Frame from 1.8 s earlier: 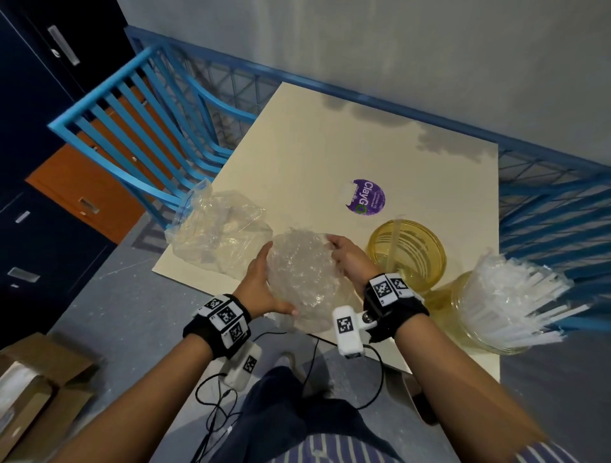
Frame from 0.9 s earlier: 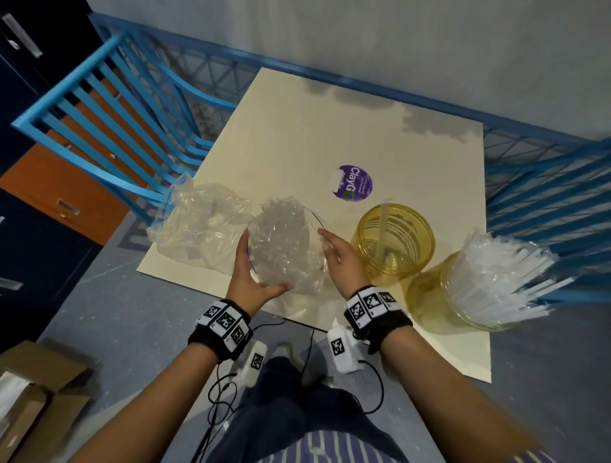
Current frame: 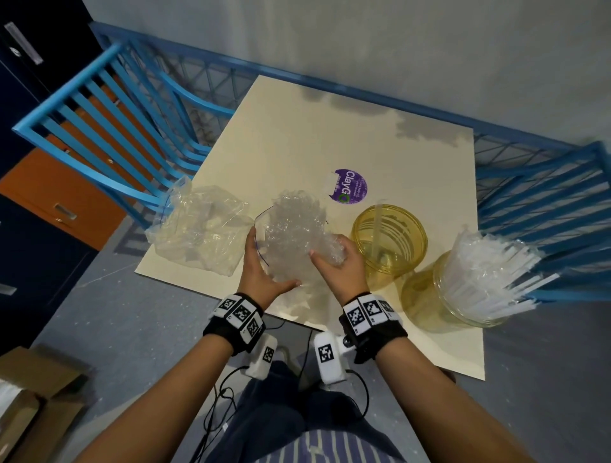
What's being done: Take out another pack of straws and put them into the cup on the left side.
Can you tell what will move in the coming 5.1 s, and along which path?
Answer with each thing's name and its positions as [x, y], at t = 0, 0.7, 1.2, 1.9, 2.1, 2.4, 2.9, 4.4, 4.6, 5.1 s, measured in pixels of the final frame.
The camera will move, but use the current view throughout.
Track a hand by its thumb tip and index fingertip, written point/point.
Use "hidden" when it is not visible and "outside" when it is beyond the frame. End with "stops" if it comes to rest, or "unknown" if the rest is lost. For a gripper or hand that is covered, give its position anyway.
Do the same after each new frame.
bunch of clear wrapped straws: [327, 248] [351, 221] [458, 170] [386, 218] [386, 218] [386, 218] [386, 218] hidden hidden hidden
bunch of clear wrapped straws: hidden hidden hidden hidden hidden hidden [330, 230] [393, 221] stops
left hand: [302, 284]/[255, 229] [300, 279]/[249, 225] [295, 279]/[245, 219] [298, 286]/[249, 222] [296, 287]/[250, 225] stops
right hand: [307, 250]/[320, 237] [329, 229]/[346, 214] [449, 152]/[491, 144] [346, 222]/[385, 187] [292, 262]/[328, 215] [293, 253]/[335, 222] [308, 238]/[318, 223] [315, 260]/[357, 193] [294, 290]/[334, 220] [282, 292]/[298, 231]

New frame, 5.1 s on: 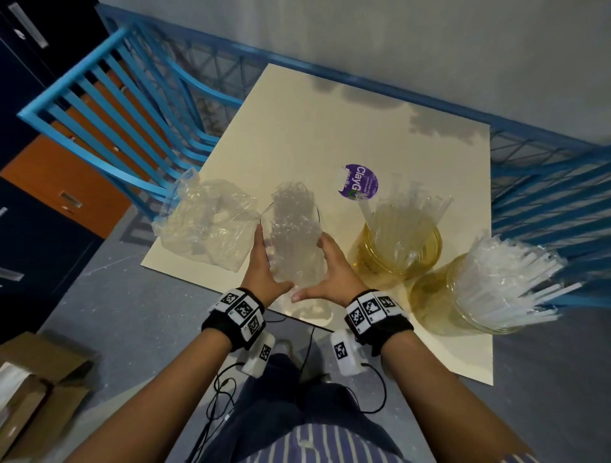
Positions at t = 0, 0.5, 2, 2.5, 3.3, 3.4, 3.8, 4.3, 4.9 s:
clear zip bag with purple seal: [294, 253] [299, 255] [301, 258] [297, 246] [303, 261] [302, 259] [305, 259] [307, 262] [298, 251]
bunch of clear wrapped straws: hidden [314, 232] [412, 219] [412, 219] [412, 219] hidden hidden hidden hidden
bunch of clear wrapped straws: hidden hidden hidden hidden [349, 213] [379, 207] [476, 208] [414, 219] [414, 219]
thick bunch of clear wrapped straws: hidden hidden hidden hidden [286, 220] [286, 222] [286, 227] [288, 229] [299, 223]
left hand: [298, 284]/[260, 226] [299, 291]/[262, 232] [296, 284]/[258, 224] [297, 287]/[260, 230] [282, 258]/[269, 220] [282, 260]/[268, 221] [281, 261]/[264, 223] [284, 263]/[267, 224] [292, 266]/[276, 219]
right hand: [291, 294]/[308, 231] [294, 255]/[313, 234] [395, 207]/[455, 173] [280, 251]/[335, 211] [324, 216]/[333, 205] [354, 192]/[361, 186] [453, 194]/[485, 184] [392, 232]/[442, 191] [272, 253]/[312, 203]

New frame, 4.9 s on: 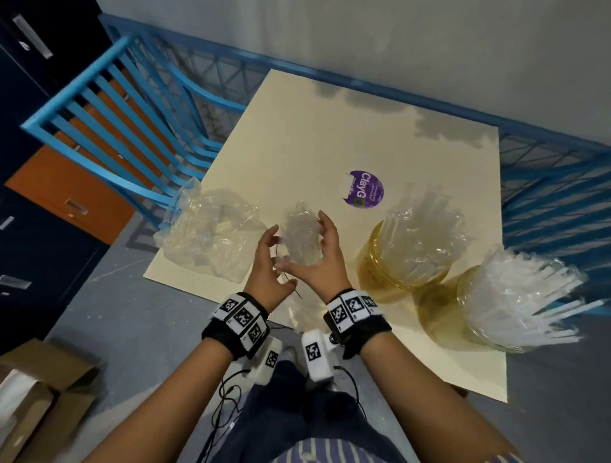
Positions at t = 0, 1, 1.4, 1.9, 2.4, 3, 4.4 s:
clear zip bag with purple seal: [302, 263] [313, 265] [319, 273] [317, 270] [303, 259] [276, 225] [276, 225]
thick bunch of clear wrapped straws: [302, 235] [367, 213] [409, 210] [493, 203] [457, 211] [471, 209] [449, 210]
left hand: [295, 279]/[278, 230] [276, 257]/[269, 228] [282, 259]/[285, 221] [273, 258]/[274, 218] [262, 244]/[253, 207] [442, 257]/[426, 213] [372, 187]/[364, 187]
right hand: [274, 266]/[315, 214] [362, 191]/[373, 179] [426, 179]/[443, 159] [487, 172]/[521, 160] [450, 176]/[480, 169] [465, 184]/[491, 174] [430, 204]/[453, 187]

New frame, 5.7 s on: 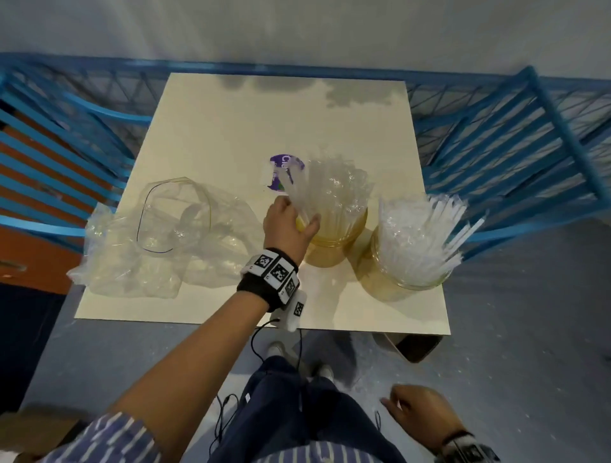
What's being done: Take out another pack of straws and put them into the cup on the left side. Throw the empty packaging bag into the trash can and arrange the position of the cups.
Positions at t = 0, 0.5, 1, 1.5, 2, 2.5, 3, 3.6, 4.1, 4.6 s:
yellow cup for clear straws: [332, 232] [332, 232] [332, 232] [332, 232] [332, 232] [332, 232] [330, 238] [328, 257] [330, 249] [321, 253]
thick bunch of clear wrapped straws: [329, 191] [329, 191] [329, 191] [329, 191] [329, 191] [329, 191] [329, 191] [326, 216] [333, 225] [331, 229]
clear wrapped straw: hidden hidden hidden [174, 207] [179, 181] [270, 189] [401, 181] hidden hidden hidden

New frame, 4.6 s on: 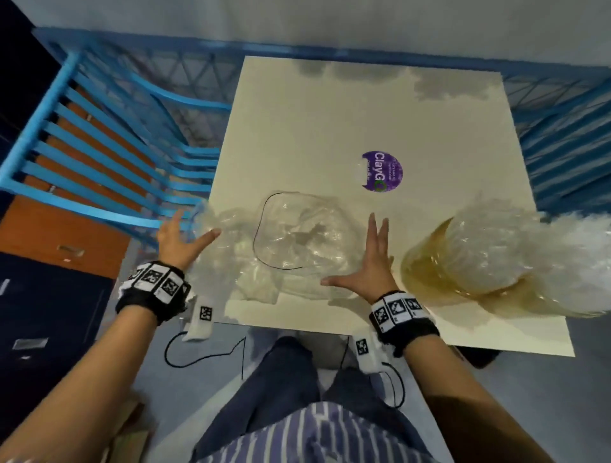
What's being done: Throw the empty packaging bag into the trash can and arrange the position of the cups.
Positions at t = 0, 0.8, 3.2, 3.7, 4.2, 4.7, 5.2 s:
clear zip bag with purple seal: [307, 244] [286, 242] hidden hidden hidden hidden hidden
crumpled empty clear plastic bag: [234, 256] [241, 224] hidden hidden hidden hidden hidden
yellow cup for clear straws: [447, 265] [447, 265] [447, 265] [447, 265] [447, 265] [452, 273] [443, 230]
yellow cup full of white straws: [544, 282] [544, 282] [544, 282] [544, 282] [544, 282] [537, 285] [528, 237]
thick bunch of clear wrapped straws: [492, 246] [492, 246] [492, 246] [492, 246] [492, 246] [488, 246] [476, 193]
left hand: [221, 228]/[184, 212] [264, 220]/[219, 219] unknown
right hand: [321, 281]/[369, 215] [282, 271]/[280, 250] unknown

